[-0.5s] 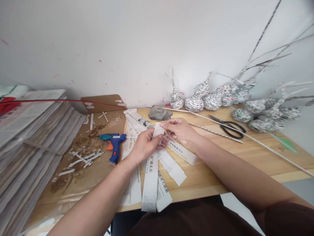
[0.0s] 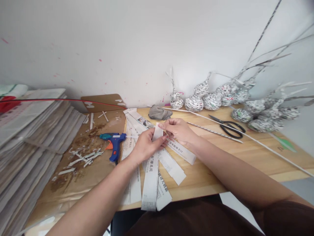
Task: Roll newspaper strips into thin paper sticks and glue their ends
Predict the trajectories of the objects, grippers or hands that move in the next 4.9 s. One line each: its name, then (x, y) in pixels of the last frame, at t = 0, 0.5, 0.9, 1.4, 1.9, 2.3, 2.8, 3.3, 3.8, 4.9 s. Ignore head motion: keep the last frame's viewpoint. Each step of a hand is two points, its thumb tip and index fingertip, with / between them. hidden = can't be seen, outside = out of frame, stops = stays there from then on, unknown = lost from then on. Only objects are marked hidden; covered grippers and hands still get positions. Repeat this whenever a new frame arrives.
left hand: (169, 137)/(166, 135) (165, 132)/(166, 136) (168, 135)/(168, 138) (168, 135)/(171, 140) (169, 137)/(173, 142) (171, 139)/(174, 143) (171, 138)/(174, 143) (171, 139)/(175, 144) (172, 139)/(175, 146) (172, 140)/(175, 147)
right hand: (159, 124)/(167, 129) (158, 126)/(161, 132) (157, 128)/(161, 132) (158, 129)/(160, 134) (157, 130)/(163, 132) (158, 130)/(161, 134) (159, 131)/(162, 134) (159, 131)/(163, 133) (159, 127)/(164, 130) (161, 127)/(163, 130)

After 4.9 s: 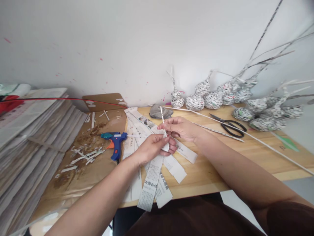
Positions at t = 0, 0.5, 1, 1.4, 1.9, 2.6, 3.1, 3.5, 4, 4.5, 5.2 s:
newspaper strip / paper stick: (158, 162) (157, 162) (157, 161) (166, 150) (166, 149) (166, 149) (166, 148) (164, 145) (163, 143) (163, 143) (166, 144)
gray cloth rag: (160, 112) (160, 112) (160, 112) (160, 112) (160, 112) (160, 112) (160, 112) (160, 112) (153, 111) (157, 111) (157, 111)
right hand: (161, 126)/(163, 129) (161, 124)/(167, 127) (161, 125)/(163, 128) (162, 123)/(167, 128) (161, 125)/(164, 128) (163, 122)/(168, 126) (163, 123)/(164, 127) (166, 114)/(163, 120) (155, 111)/(156, 110) (162, 108)/(163, 115) (163, 122)/(165, 126)

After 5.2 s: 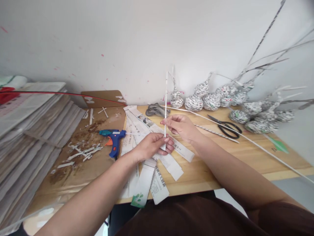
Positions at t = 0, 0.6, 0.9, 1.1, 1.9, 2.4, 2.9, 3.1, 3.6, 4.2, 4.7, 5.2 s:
newspaper strip / paper stick: (164, 143) (166, 143) (166, 142) (166, 142) (168, 139) (170, 139) (169, 137) (168, 136) (170, 136) (169, 135) (169, 134) (170, 133)
left hand: (171, 138)/(174, 145) (172, 139)/(174, 146) (173, 139)/(175, 146) (173, 139)/(175, 146) (174, 141)/(177, 149) stops
right hand: (163, 120)/(164, 125) (164, 120)/(163, 124) (164, 123)/(163, 126) (164, 122)/(167, 126) (165, 120)/(163, 124) (167, 118)/(171, 123) (166, 122)/(168, 126) (166, 120)/(167, 125) (168, 117)/(172, 123) (168, 118)/(170, 123) (168, 119)/(167, 123) (170, 117)/(168, 121)

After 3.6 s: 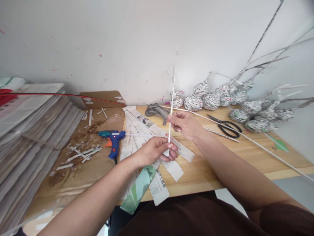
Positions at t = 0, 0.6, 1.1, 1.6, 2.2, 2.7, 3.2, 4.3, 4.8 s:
newspaper strip / paper stick: (169, 136) (169, 135) (169, 134) (169, 133) (171, 127) (170, 120) (167, 116) (175, 115) (176, 115)
right hand: (168, 117)/(172, 123) (168, 118)/(170, 123) (168, 119)/(167, 123) (169, 117)/(167, 121) (175, 107)/(169, 118) (156, 111)/(157, 110) (163, 102)/(165, 107) (177, 97)/(174, 110) (176, 102)/(172, 107)

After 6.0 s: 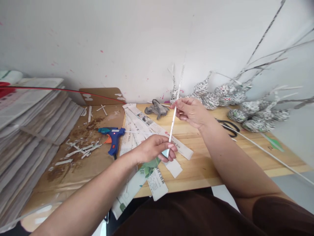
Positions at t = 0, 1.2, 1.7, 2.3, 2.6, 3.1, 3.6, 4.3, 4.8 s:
newspaper strip / paper stick: (176, 106) (178, 95) (179, 90) (181, 87) (184, 84) (185, 80) (188, 75) (188, 61) (181, 47)
left hand: (176, 144)/(177, 152) (176, 143)/(177, 150) (175, 143)/(177, 150) (176, 145)/(176, 152) (176, 145)/(176, 151) (174, 144)/(176, 150) (174, 143)/(176, 149) (167, 133)/(169, 135) (160, 127)/(158, 119)
right hand: (174, 103)/(174, 109) (173, 105)/(171, 111) (173, 106)/(172, 110) (176, 101)/(175, 107) (176, 104)/(176, 108) (176, 105)/(175, 109) (173, 109)/(175, 112) (165, 123)/(169, 117) (158, 124)/(159, 123)

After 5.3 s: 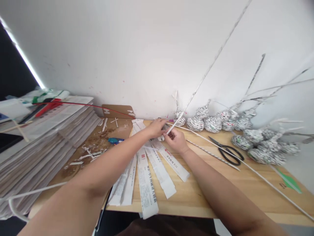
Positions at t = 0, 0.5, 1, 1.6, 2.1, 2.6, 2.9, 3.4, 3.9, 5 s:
newspaper strip / paper stick: (208, 72) (226, 83) (227, 137) (210, 186) (212, 198) (167, 178) (168, 183) (159, 183) (165, 188) (165, 182)
gray cloth rag: (162, 123) (160, 118) (153, 124) stops
left hand: (165, 130)/(169, 121) (165, 116)/(161, 121) (154, 122)/(155, 125) (145, 136)/(147, 140) (139, 141)/(141, 144) (130, 143)/(130, 145) (130, 142)/(130, 145) (131, 142)/(131, 142) (135, 136)/(135, 136) (141, 133)/(141, 133)
right hand: (164, 134)/(165, 135) (165, 132)/(166, 133) (166, 129)/(166, 128) (148, 146)/(145, 139) (149, 151)/(151, 153) (140, 175)/(136, 186) (153, 171)/(153, 166) (146, 169)/(150, 168) (150, 160)/(147, 168) (151, 153)/(148, 162)

